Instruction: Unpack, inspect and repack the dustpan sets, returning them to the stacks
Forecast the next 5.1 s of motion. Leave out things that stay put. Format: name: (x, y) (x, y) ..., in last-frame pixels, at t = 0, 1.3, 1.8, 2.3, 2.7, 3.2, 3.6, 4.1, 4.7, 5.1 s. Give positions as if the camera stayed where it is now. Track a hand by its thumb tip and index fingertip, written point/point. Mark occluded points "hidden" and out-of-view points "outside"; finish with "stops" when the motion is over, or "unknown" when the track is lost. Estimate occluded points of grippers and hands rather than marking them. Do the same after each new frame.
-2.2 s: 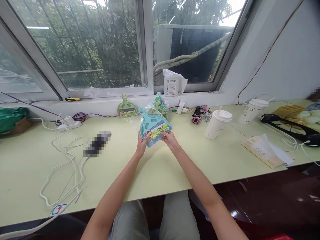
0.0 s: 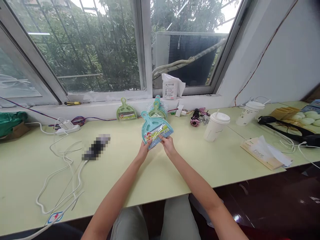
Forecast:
blue dustpan set in plastic wrap: (155, 130) (144, 134) (146, 136) (145, 137) (149, 137) (148, 137) (148, 138) (150, 135) (143, 131) (125, 117)
left hand: (151, 137)/(149, 132) (139, 139)/(139, 136) (140, 140)/(142, 137) (138, 140)/(140, 137) (144, 144)/(145, 141) (141, 141)/(143, 139) (141, 142)/(143, 140) (145, 142)/(145, 138) (136, 137)/(134, 135) (119, 125)/(118, 124)
right hand: (158, 135)/(160, 132) (158, 141)/(158, 141) (159, 138)/(159, 139) (158, 139)/(158, 139) (161, 135)/(163, 138) (159, 140)/(159, 139) (159, 137)/(160, 139) (160, 137)/(162, 131) (152, 136)/(154, 130) (137, 122)/(136, 116)

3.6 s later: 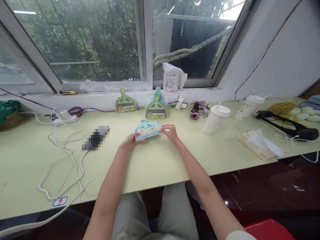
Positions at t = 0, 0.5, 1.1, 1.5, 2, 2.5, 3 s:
blue dustpan set in plastic wrap: (148, 129) (150, 127) (142, 122) (124, 109) (124, 102) stops
left hand: (141, 134)/(142, 132) (144, 134)/(145, 130) (135, 129)/(133, 127) (118, 117)/(117, 116) (121, 108)/(114, 105) (119, 112)/(114, 109) (130, 124)/(131, 123)
right hand: (159, 129)/(160, 130) (160, 129)/(161, 123) (152, 127)/(153, 122) (136, 114)/(135, 108) (134, 109)/(137, 100) (157, 109)/(160, 105) (165, 112)/(166, 113)

